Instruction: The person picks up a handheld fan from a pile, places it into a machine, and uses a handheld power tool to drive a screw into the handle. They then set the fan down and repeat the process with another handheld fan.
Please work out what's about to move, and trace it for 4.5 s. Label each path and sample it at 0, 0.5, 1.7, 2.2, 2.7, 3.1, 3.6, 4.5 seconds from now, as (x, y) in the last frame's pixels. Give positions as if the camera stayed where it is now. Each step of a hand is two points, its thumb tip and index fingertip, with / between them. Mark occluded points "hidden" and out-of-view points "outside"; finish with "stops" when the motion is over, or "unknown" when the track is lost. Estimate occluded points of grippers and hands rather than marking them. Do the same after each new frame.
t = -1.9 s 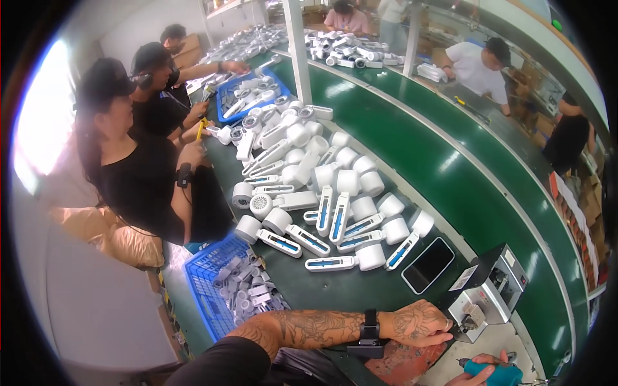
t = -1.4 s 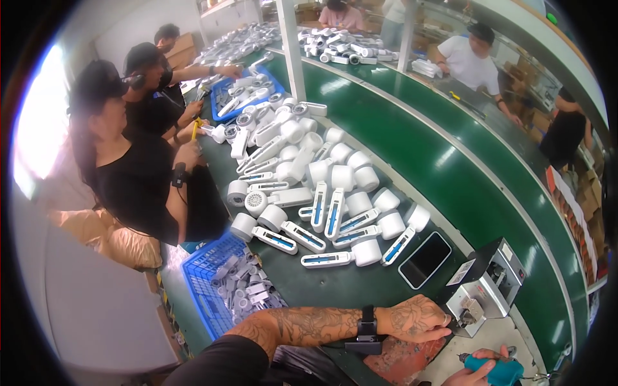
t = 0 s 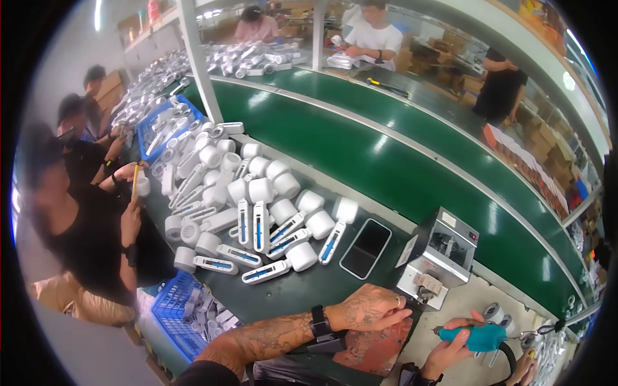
teal electric screwdriver: (475, 337) (481, 338) (474, 339) (478, 344) outside (478, 382) outside (485, 281)
white handheld fan: (491, 317) (491, 317) (491, 317) (491, 317) (491, 317) (478, 346) (414, 358) (401, 336)
left hand: (406, 312)/(389, 311) (408, 314)/(395, 310) (403, 314)/(388, 312) (419, 327)/(411, 323) (488, 336)/(486, 330) (465, 342)/(471, 329) (406, 356)/(414, 341) (393, 346)/(407, 327)
right hand: (467, 329)/(475, 312) (470, 327)/(478, 313) (464, 330)/(474, 314) (464, 341)/(474, 326) outside (470, 384)/(477, 368) outside/(468, 372) (473, 276)/(458, 266)

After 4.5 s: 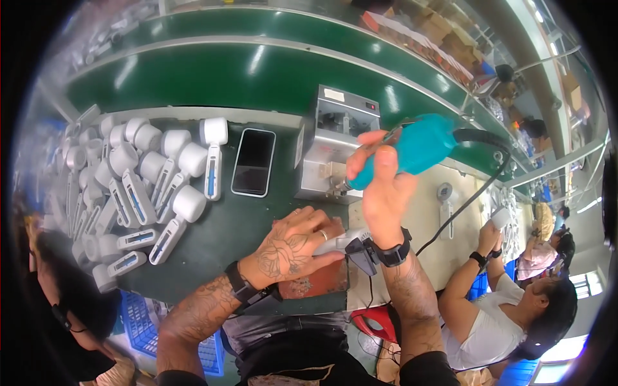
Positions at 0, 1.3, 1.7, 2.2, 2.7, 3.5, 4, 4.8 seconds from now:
teal electric screwdriver: (410, 150) (418, 214) (425, 190) (417, 177) (431, 232) (480, 238) (441, 215) (441, 216)
white handheld fan: (338, 243) (341, 242) (344, 239) (341, 241) (343, 239) (362, 259) (69, 200) hidden
left hand: (336, 255)/(340, 229) (338, 255)/(337, 229) (338, 252)/(334, 231) (330, 246)/(333, 227) (332, 248)/(333, 231) (331, 268)/(341, 246) (76, 216)/(72, 202) (61, 177)/(53, 164)
right hand: (391, 147)/(367, 141) (390, 216)/(375, 208) (393, 185)/(375, 177) (386, 178)/(369, 175) (406, 240)/(383, 217) (464, 227)/(447, 207) (439, 205)/(429, 190) (432, 212)/(425, 194)

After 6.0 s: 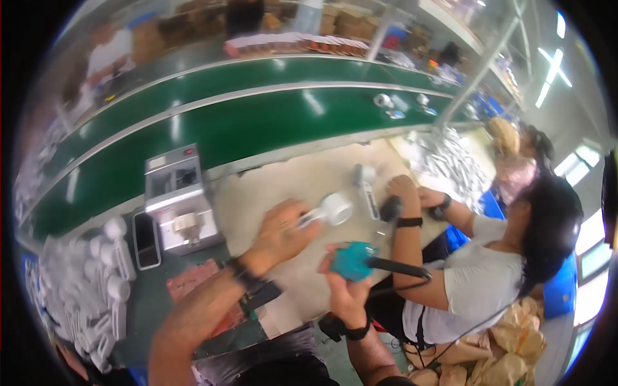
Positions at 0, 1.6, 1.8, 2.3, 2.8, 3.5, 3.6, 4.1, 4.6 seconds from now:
teal electric screwdriver: (352, 262) (180, 182) (183, 188) (216, 225) (214, 234) (211, 193) (198, 182) (194, 196) (219, 247)
white handheld fan: (323, 213) (218, 279) (218, 277) (223, 275) (207, 283) (223, 274) stops
left hand: (318, 224)/(312, 215) (217, 291)/(209, 271) (217, 290)/(209, 267) (217, 290)/(211, 267) (214, 290)/(204, 268) (214, 285)/(209, 263) stops
right hand: (333, 271)/(338, 249) (159, 198)/(168, 196) (160, 207)/(168, 205) (187, 247)/(199, 228) (186, 254)/(194, 251) (178, 212)/(186, 201) (169, 201)/(177, 193) (169, 216)/(177, 209) (190, 272)/(202, 248)

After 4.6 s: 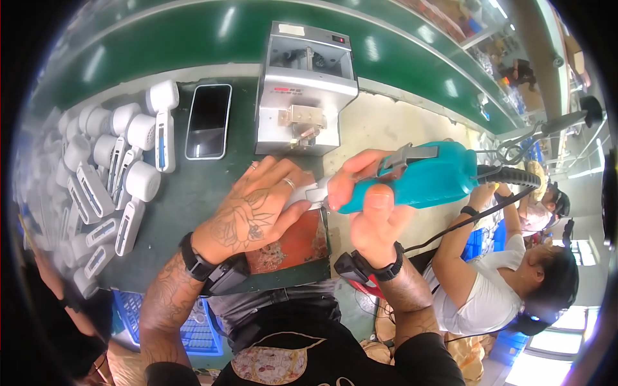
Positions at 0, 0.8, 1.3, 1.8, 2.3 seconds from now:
teal electric screwdriver: (420, 179) (457, 188) (423, 149) (408, 133) (423, 138)
white handheld fan: (314, 194) (326, 205) (320, 212) (164, 185) (55, 177)
left hand: (300, 207)/(306, 184) (308, 219)/(315, 195) (292, 225)/(306, 214) (155, 221)/(149, 200) (67, 203)/(61, 188)
right hand: (377, 198)/(350, 163) (436, 178)/(419, 160) (408, 140)/(409, 134) (388, 127)/(391, 120) (410, 127)/(404, 119)

